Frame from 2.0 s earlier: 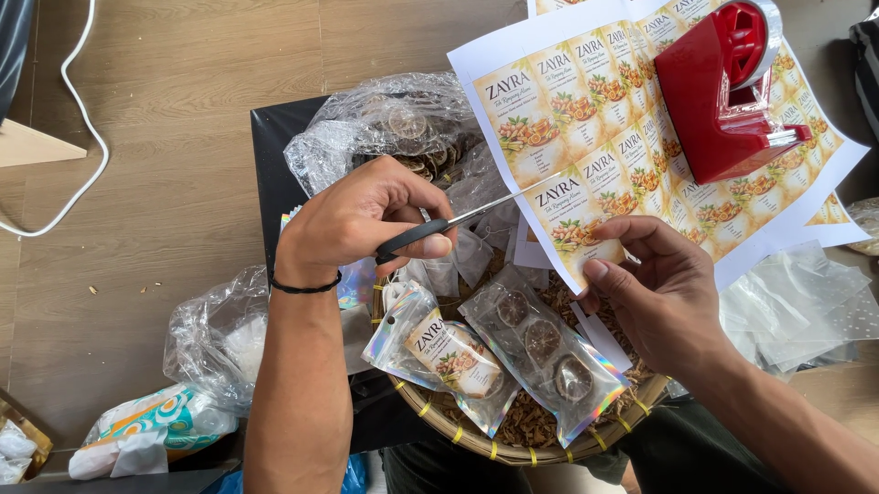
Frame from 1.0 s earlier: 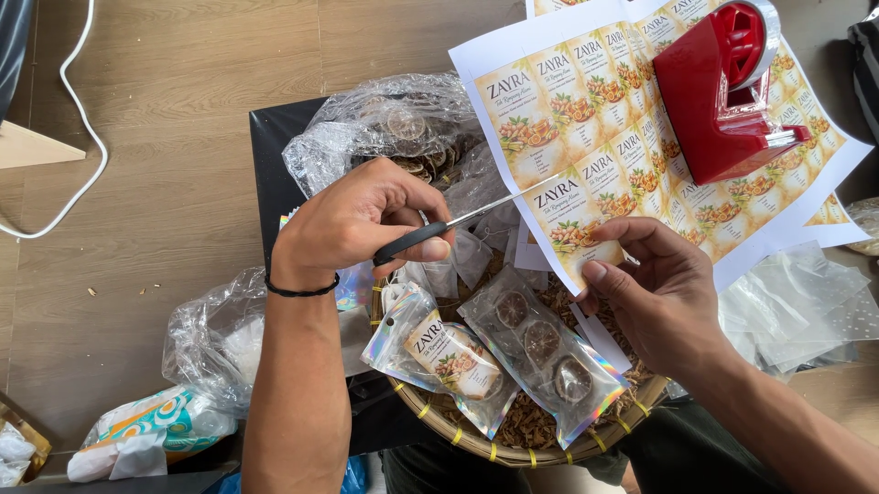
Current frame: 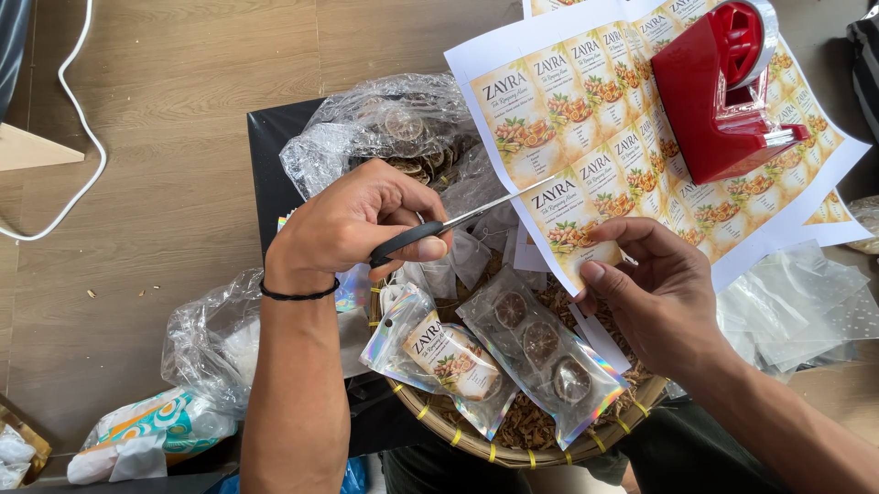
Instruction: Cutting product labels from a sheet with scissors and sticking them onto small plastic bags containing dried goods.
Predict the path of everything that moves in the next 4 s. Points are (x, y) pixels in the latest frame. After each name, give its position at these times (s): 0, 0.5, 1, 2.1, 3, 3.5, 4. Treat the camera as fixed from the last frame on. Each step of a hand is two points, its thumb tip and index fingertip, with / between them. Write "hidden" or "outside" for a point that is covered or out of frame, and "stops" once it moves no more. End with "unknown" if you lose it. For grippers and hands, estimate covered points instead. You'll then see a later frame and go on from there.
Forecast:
black-handled scissors: (439, 228) (444, 232) (442, 238) (452, 192) (589, 222) (660, 191) (628, 194)
single ZAYRA label: (571, 231) (572, 229) (569, 230) (559, 228) (544, 213) (552, 226) (556, 229)
left hand: (447, 252)/(441, 261) (454, 259)/(443, 263) (449, 271)/(441, 266) (468, 235)/(483, 194) (577, 263)/(586, 184) (533, 232)/(494, 222) (542, 231)/(521, 251)
right hand: (585, 268)/(594, 239) (585, 267)/(595, 237) (584, 267)/(593, 238) (577, 272)/(569, 254) (597, 288)/(595, 228) (669, 240)/(641, 186) (653, 229)/(612, 182)

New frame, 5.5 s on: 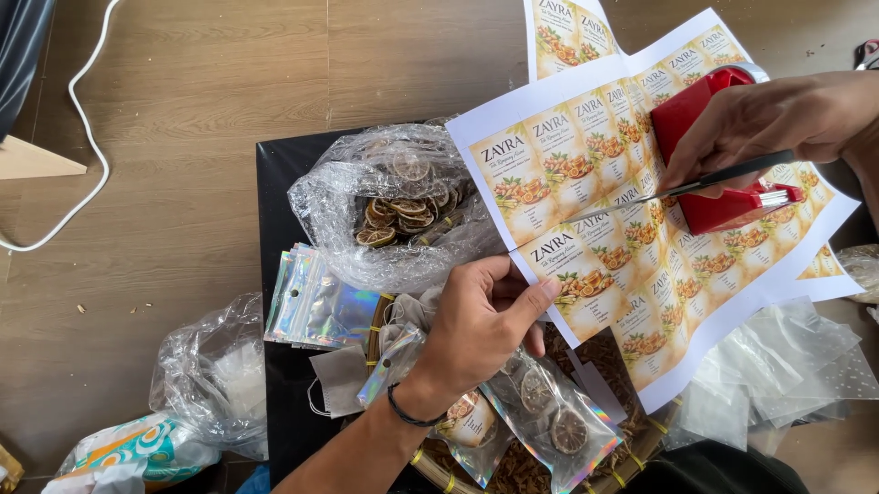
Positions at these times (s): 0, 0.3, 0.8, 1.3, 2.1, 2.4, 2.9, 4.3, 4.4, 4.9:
black-handled scissors: (669, 192) (672, 188) (660, 187) (650, 189) (653, 183) (654, 182) (672, 191) (628, 389) stops
single ZAYRA label: (575, 280) (571, 281) (574, 279) (571, 280) (565, 280) (564, 281) (561, 294) (537, 347) (538, 348) (541, 354)
left hand: (562, 284)/(546, 312) (553, 278)/(540, 308) (557, 283)/(550, 308) (555, 283)/(547, 305) (550, 283)/(540, 305) (549, 283)/(539, 305) (544, 287)/(554, 292) (535, 328)/(516, 335) (538, 331)/(520, 338) (539, 336)/(521, 339)
right hand: (731, 176)/(667, 191) (700, 171)/(656, 190) (692, 178)/(650, 196) (682, 180)/(639, 197) (676, 171)/(639, 192) (678, 169)/(642, 187) (693, 167)/(661, 199) (634, 438)/(612, 385) (637, 438)/(613, 386) (629, 429)/(611, 383)

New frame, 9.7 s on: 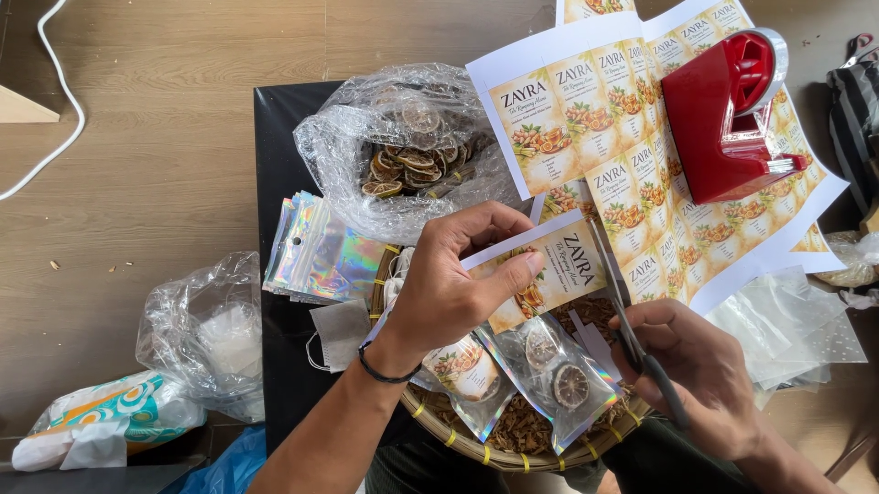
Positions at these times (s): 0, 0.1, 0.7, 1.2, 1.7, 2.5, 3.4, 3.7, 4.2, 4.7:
black-handled scissors: (628, 333) (628, 333) (627, 333) (641, 309) (673, 273) (675, 286) (675, 263) (638, 249) (617, 281) (607, 329)
single ZAYRA label: (540, 272) (540, 271) (540, 272) (558, 286) (597, 329) (601, 301) (599, 317) (577, 308) (561, 269) (514, 226)
left hand: (539, 258)/(534, 252) (539, 260)/(534, 254) (541, 259)/(534, 257) (552, 273)/(537, 283) (574, 314)/(578, 316) (576, 323)/(579, 296) (547, 329)/(565, 297) (559, 320)/(572, 319) (565, 295)/(565, 277) (523, 249)/(525, 194)
right hand: (642, 382)/(616, 333) (637, 384)/(615, 330) (642, 384)/(616, 332) (631, 358)/(626, 302) (629, 324)/(659, 278) (632, 331)/(661, 286) (637, 307)/(661, 254) (606, 290)/(635, 229) (588, 322)/(606, 271) (616, 393)/(584, 333)

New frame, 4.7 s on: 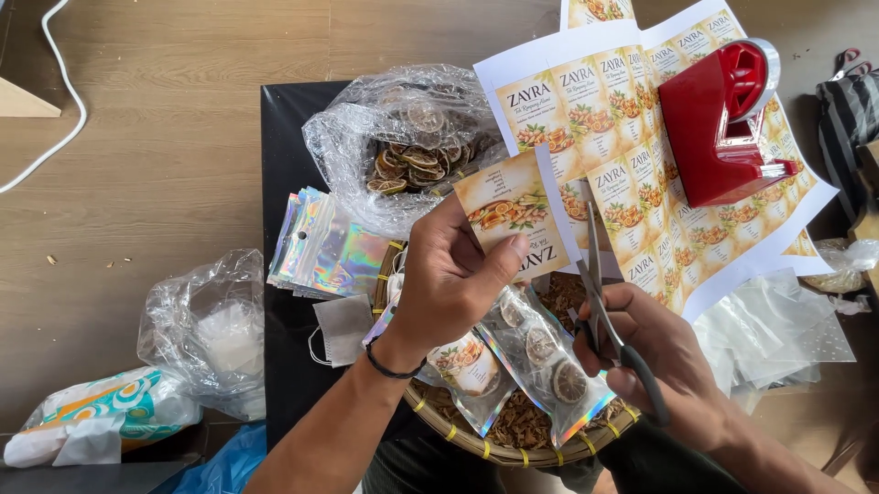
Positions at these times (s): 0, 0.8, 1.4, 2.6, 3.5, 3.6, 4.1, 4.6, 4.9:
black-handled scissors: (603, 320) (593, 323) (592, 322) (589, 321) stops
left hand: (524, 240)/(525, 188) (530, 246)/(527, 199) (531, 247)/(527, 198) (538, 245)/(534, 198) (535, 242)/(536, 205) (533, 240)/(537, 206) (540, 252)/(543, 232) (536, 241)/(548, 224) (540, 252)/(545, 249)
right hand: (612, 379)/(581, 325) (596, 371)/(578, 321) (595, 370)/(578, 322) (590, 365)/(575, 322) (582, 363)/(577, 325) stops

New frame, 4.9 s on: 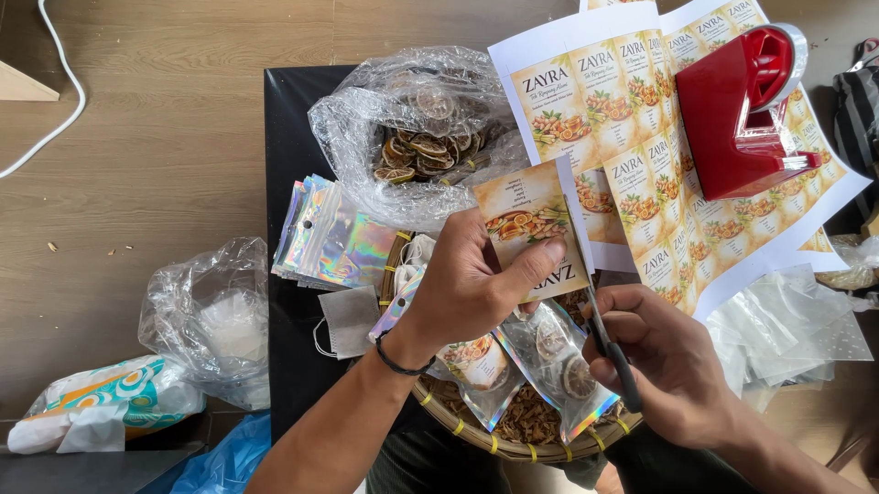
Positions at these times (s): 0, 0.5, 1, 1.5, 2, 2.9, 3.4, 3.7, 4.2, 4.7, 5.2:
black-handled scissors: (599, 322) (598, 322) (598, 321) (597, 319) (597, 314) (597, 314) (597, 313) (605, 300) (633, 284) (658, 280) (674, 272)
single ZAYRA label: (533, 231) (533, 233) (536, 236) (539, 240) (546, 245) (549, 248) (549, 250) (543, 243) (565, 257) (567, 268) (584, 272)
left hand: (560, 248)/(564, 245) (564, 251)/(577, 243) (565, 251)/(576, 243) (566, 255)/(568, 260) (575, 264)/(578, 257) (578, 268)/(574, 281) (576, 266)/(574, 268) (573, 258)/(576, 252) (584, 271)/(600, 258) (593, 300)/(595, 272) (598, 309)/(591, 284)
right hand: (595, 363)/(589, 322) (592, 361)/(590, 322) (590, 359)/(588, 317) (588, 356)/(590, 318) (590, 352)/(589, 314) (585, 350)/(580, 308) (589, 339)/(581, 307) (599, 342)/(594, 308) (593, 330)/(616, 286) (607, 320)/(635, 280) (626, 306)/(660, 269)

